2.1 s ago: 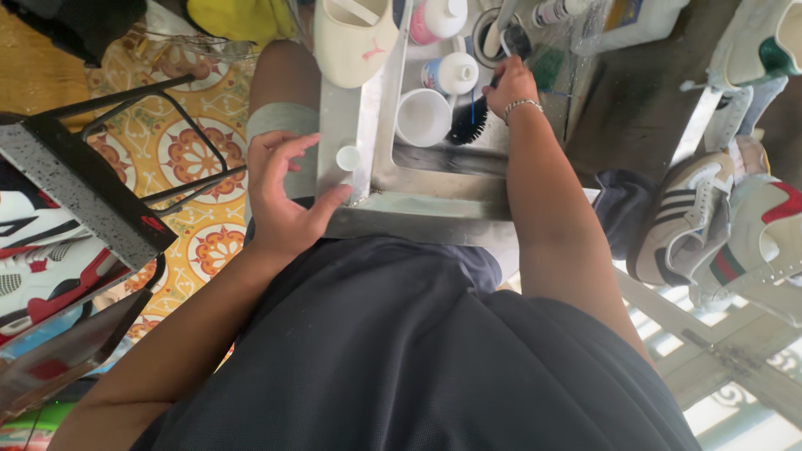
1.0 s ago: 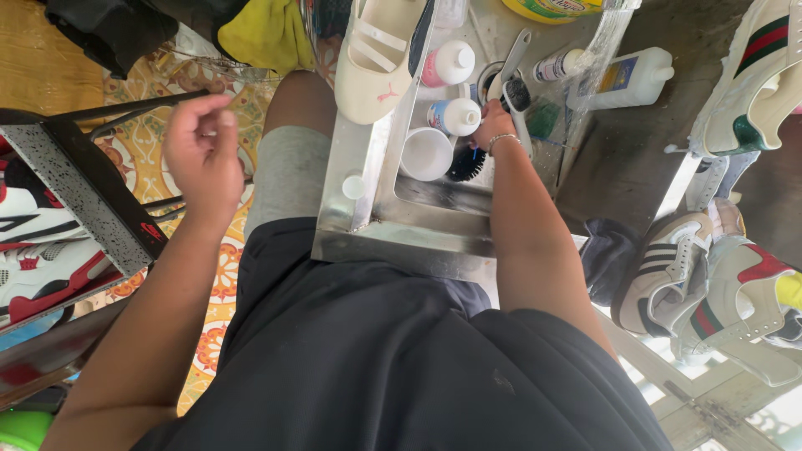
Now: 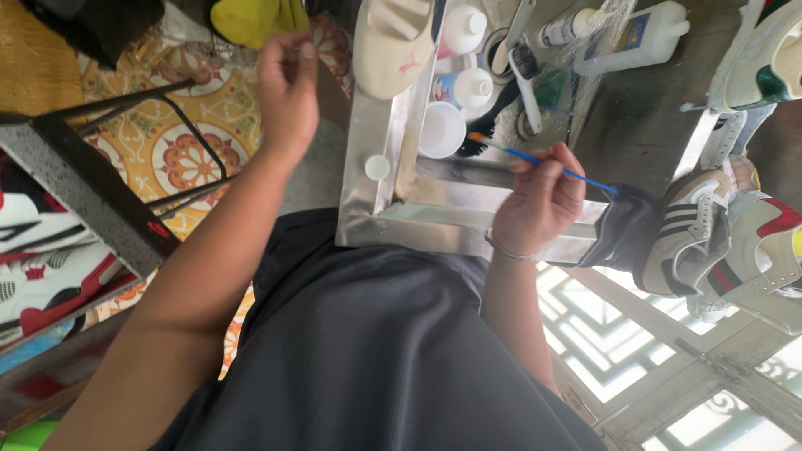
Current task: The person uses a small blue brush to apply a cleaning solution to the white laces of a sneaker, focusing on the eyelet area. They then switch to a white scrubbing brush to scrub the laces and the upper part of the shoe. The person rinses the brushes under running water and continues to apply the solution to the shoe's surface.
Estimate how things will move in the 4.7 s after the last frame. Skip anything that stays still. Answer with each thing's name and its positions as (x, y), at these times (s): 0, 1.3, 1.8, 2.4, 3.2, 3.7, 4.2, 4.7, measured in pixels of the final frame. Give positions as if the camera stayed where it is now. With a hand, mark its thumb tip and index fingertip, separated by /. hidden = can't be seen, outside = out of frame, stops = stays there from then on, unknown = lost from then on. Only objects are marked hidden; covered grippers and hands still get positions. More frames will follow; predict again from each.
small blue paintbrush: (541, 162) (491, 12) outside outside (498, 90) (427, 173) (435, 154) (469, 39)
left hand: (312, 50)/(308, 39) (314, 84)/(295, 99) (313, 81)/(288, 97) (312, 81)/(286, 96) (310, 80)/(285, 96) (309, 74)/(285, 89) stops
right hand: (556, 166)/(561, 151) (507, 24)/(517, 18) outside outside (499, 79)/(515, 78) (415, 165)/(422, 168) (428, 146)/(442, 144) (475, 32)/(487, 29)

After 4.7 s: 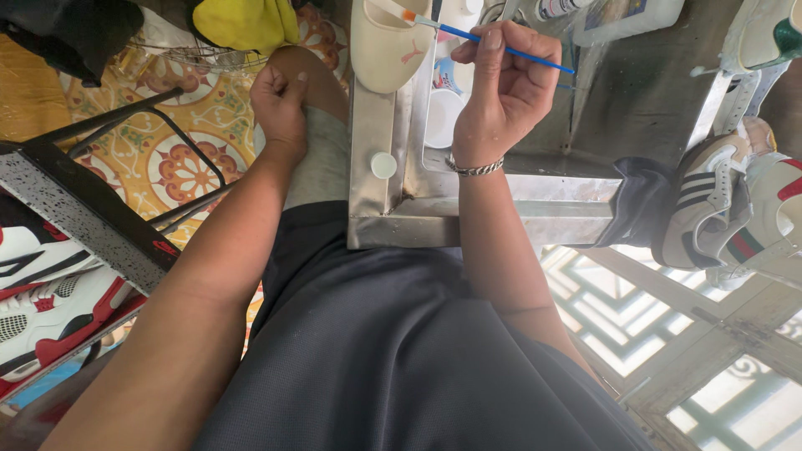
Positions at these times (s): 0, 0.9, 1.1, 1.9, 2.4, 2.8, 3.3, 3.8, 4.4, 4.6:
small blue paintbrush: (489, 44) (479, 36) (478, 38) (457, 175) (436, 174) (503, 22) outside outside (525, 70) (445, 152)
right hand: (495, 36)/(508, 32) (481, 28)/(495, 26) (478, 28)/(493, 27) (443, 169)/(457, 169) (429, 168)/(438, 170) (507, 22)/(524, 26) outside outside (506, 64)/(524, 62) (434, 144)/(442, 144)

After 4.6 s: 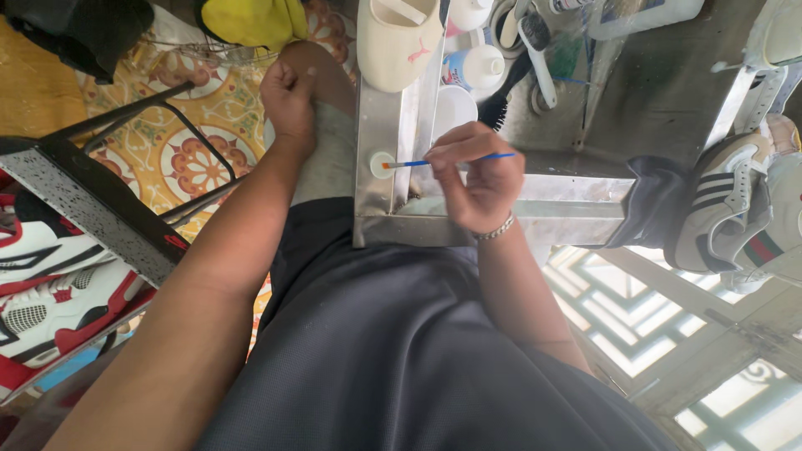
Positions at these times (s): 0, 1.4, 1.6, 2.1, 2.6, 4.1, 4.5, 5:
small blue paintbrush: (449, 160) outside outside outside outside (432, 177) (471, 166) outside
right hand: (438, 152)/(446, 153) outside outside outside outside (426, 169)/(432, 175) (464, 153)/(482, 155) outside

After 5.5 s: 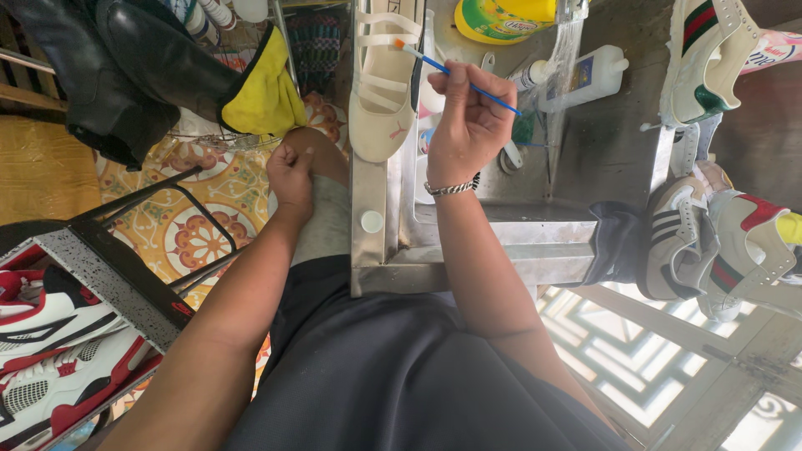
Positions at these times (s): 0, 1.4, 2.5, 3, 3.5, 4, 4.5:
small blue paintbrush: (457, 78) (489, 99) (576, 182) (551, 167) (543, 166) (527, 233) (600, 299)
cream strapped shoe with pink logo: (385, 78) (385, 78) (395, 14) (432, 76) stops
small white bottle cap: (371, 222) (371, 222) (371, 222) (371, 222) (363, 219) (485, 248) (600, 294)
left hand: (312, 148)/(293, 163) (308, 148)/(292, 162) (381, 88)/(333, 21) (366, 168)/(344, 130) (382, 236)/(380, 213) (508, 274)/(545, 237) (638, 327)/(712, 302)
right hand: (458, 73)/(468, 75) (488, 98)/(500, 101) (568, 174)/(574, 173) (557, 160)/(552, 154) (551, 159)/(545, 152) (535, 243)/(526, 213) (603, 300)/(588, 266)

